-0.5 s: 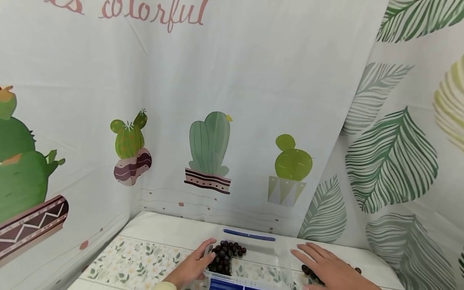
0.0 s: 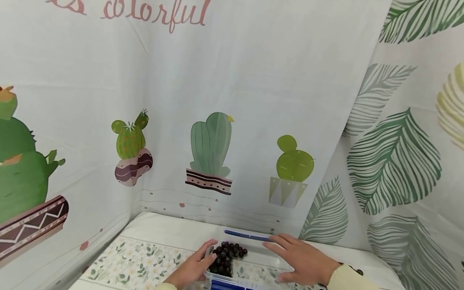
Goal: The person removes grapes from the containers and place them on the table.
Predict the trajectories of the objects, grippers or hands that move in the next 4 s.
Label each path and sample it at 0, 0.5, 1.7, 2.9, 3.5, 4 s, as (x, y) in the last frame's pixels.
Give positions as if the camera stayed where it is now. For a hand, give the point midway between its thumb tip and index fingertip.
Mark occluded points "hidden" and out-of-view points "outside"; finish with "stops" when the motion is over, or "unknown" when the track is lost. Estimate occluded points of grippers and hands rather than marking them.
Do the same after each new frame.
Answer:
bunch of dark grapes: (225, 257) (225, 257) (225, 257) (224, 266) (225, 266) hidden
right hand: (270, 262) (249, 262) (224, 268) (224, 270) (230, 273) unknown

